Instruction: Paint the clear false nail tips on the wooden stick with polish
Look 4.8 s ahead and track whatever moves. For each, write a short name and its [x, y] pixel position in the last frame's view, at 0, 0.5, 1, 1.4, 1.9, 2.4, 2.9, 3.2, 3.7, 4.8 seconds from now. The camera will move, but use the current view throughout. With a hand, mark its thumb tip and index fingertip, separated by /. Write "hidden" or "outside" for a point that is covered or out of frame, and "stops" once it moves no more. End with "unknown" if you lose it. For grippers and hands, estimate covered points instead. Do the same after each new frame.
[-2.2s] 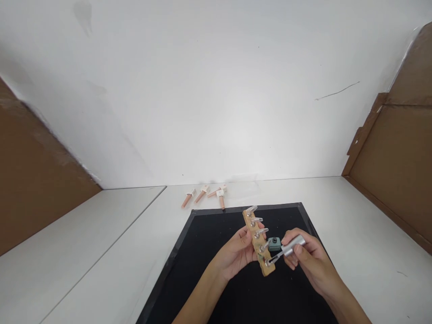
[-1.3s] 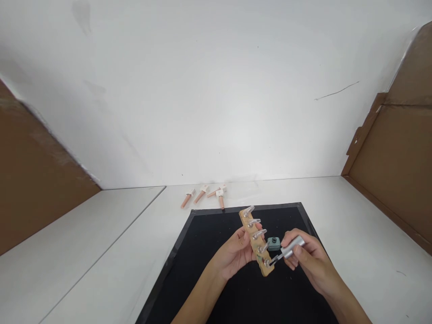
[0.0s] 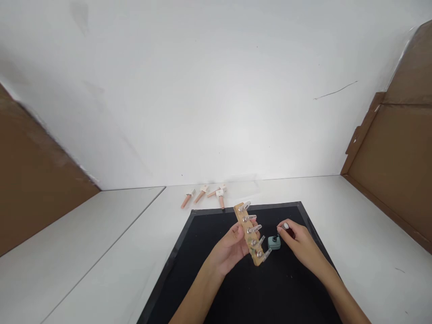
silver nail polish brush cap: [284, 228] [284, 229] [281, 233] [289, 229] [284, 243] [289, 237] [287, 235] [284, 242] [283, 247] [288, 240]
left hand: [243, 226]/[253, 220] [243, 225]/[252, 219] [243, 224]/[253, 218] [241, 225]/[250, 219] [242, 230]/[250, 220] [240, 235]/[250, 223] [239, 237]/[250, 224] [238, 237]/[249, 223] [236, 237]/[249, 223] [235, 228]/[249, 222]
right hand: [278, 227]/[277, 235] [278, 229]/[276, 234] [275, 235]/[272, 240] [286, 225]/[281, 230] [284, 241]/[275, 246] [288, 233]/[280, 239] [288, 229]/[280, 235] [283, 235]/[276, 242] [284, 243]/[275, 250] [291, 233]/[280, 241]

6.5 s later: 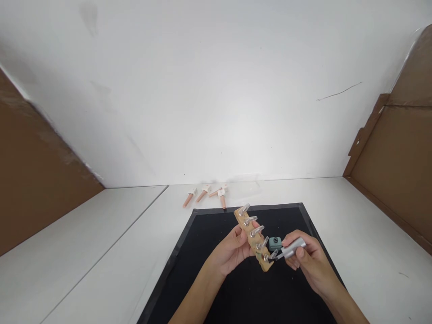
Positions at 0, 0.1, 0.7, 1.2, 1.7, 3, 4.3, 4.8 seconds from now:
wooden stick with clear false nail tips: [254, 239] [253, 240] [251, 240] [254, 240] [254, 240] [250, 240] [245, 236] [244, 241]
silver nail polish brush cap: [292, 248] [291, 249] [295, 245] [292, 246] [291, 248] [294, 246] [297, 245] [299, 241]
left hand: [245, 232]/[256, 226] [245, 232]/[256, 226] [243, 233]/[254, 227] [247, 235]/[257, 228] [246, 235]/[257, 228] [242, 234]/[253, 227] [236, 242]/[242, 225] [235, 248]/[243, 234]
right hand: [297, 247]/[282, 248] [297, 248]/[282, 249] [301, 243]/[285, 245] [299, 245]/[283, 248] [298, 247]/[283, 249] [301, 242]/[285, 245] [301, 242]/[289, 240] [302, 240]/[290, 235]

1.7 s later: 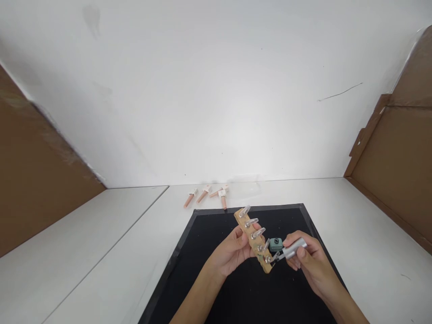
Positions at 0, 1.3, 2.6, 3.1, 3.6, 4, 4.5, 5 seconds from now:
wooden stick with clear false nail tips: [254, 240] [251, 240] [245, 236] [245, 241] [245, 241] [245, 242] [243, 246] [246, 249]
silver nail polish brush cap: [292, 248] [295, 246] [298, 246] [300, 242] [297, 243] [298, 248] [301, 239] [297, 241]
left hand: [247, 235]/[257, 228] [243, 234]/[254, 227] [237, 242]/[243, 226] [236, 248]/[244, 235] [236, 249]/[243, 234] [235, 250]/[243, 235] [234, 253]/[242, 236] [236, 257]/[244, 237]
right hand: [299, 247]/[284, 250] [302, 242]/[286, 246] [302, 243]/[290, 240] [303, 241]/[291, 235] [301, 242]/[289, 237] [302, 244]/[287, 243] [307, 237]/[291, 232] [302, 240]/[287, 235]

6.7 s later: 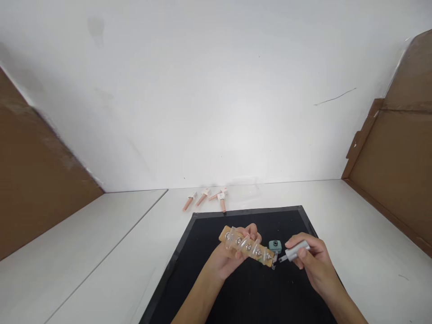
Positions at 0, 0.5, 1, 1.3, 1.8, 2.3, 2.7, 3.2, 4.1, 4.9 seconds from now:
silver nail polish brush cap: [295, 251] [295, 246] [293, 254] [294, 247] [295, 252] [301, 241] [298, 254] [293, 252] [299, 246] [293, 247]
left hand: [241, 256]/[246, 238] [241, 258]/[247, 240] [241, 255]/[246, 238] [240, 256]/[245, 240] [238, 256]/[244, 239] [243, 246]/[249, 234] [251, 246]/[257, 234] [250, 246]/[256, 237] [247, 248]/[255, 239] [247, 245]/[254, 235]
right hand: [298, 247]/[285, 249] [295, 242]/[285, 243] [296, 253]/[283, 254] [295, 244]/[284, 246] [299, 250]/[285, 251] [307, 234]/[293, 238] [299, 251]/[290, 256] [292, 250]/[285, 254] [300, 240]/[289, 248] [295, 244]/[284, 248]

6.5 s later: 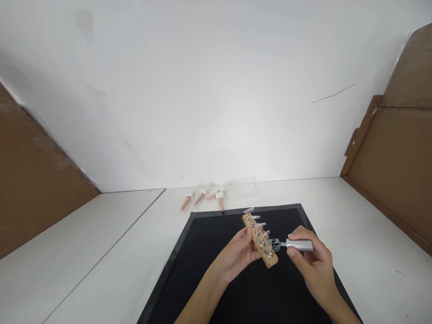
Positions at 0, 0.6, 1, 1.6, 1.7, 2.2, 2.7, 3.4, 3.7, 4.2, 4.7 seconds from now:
silver nail polish brush cap: [296, 245] [300, 243] [302, 238] [297, 242] [299, 241] [299, 246] [292, 254] [291, 251] [293, 248] [291, 253] [296, 246]
right hand: [289, 247]/[289, 243] [292, 242]/[293, 241] [294, 237]/[295, 236] [292, 241]/[290, 241] [293, 240]/[291, 241] [297, 246]/[287, 247] [290, 254]/[283, 255] [288, 248]/[284, 254] [290, 245]/[285, 251] [290, 250]/[284, 253] [290, 244]/[288, 248]

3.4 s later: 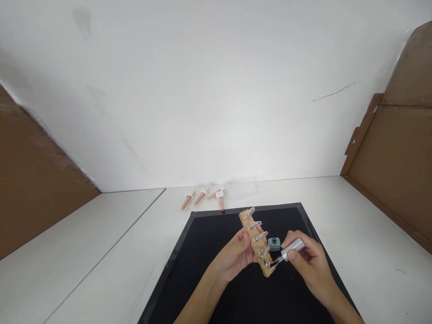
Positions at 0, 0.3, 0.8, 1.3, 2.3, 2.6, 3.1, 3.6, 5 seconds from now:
silver nail polish brush cap: [290, 250] [292, 246] [290, 252] [295, 245] [294, 245] [292, 255] [297, 244] [291, 251] [289, 251]
left hand: [249, 231]/[261, 231] [248, 232]/[260, 231] [248, 231]/[260, 231] [246, 232]/[259, 230] [246, 232]/[258, 230] [245, 230]/[258, 229] [243, 232]/[256, 230] [245, 230]/[258, 229] [242, 240]/[259, 236]
right hand: [287, 247]/[283, 253] [289, 244]/[285, 250] [289, 249]/[284, 252] [290, 243]/[287, 247] [289, 244]/[286, 248] [290, 258]/[283, 255] [293, 241]/[288, 246] [287, 250]/[282, 254] [280, 246]/[283, 257]

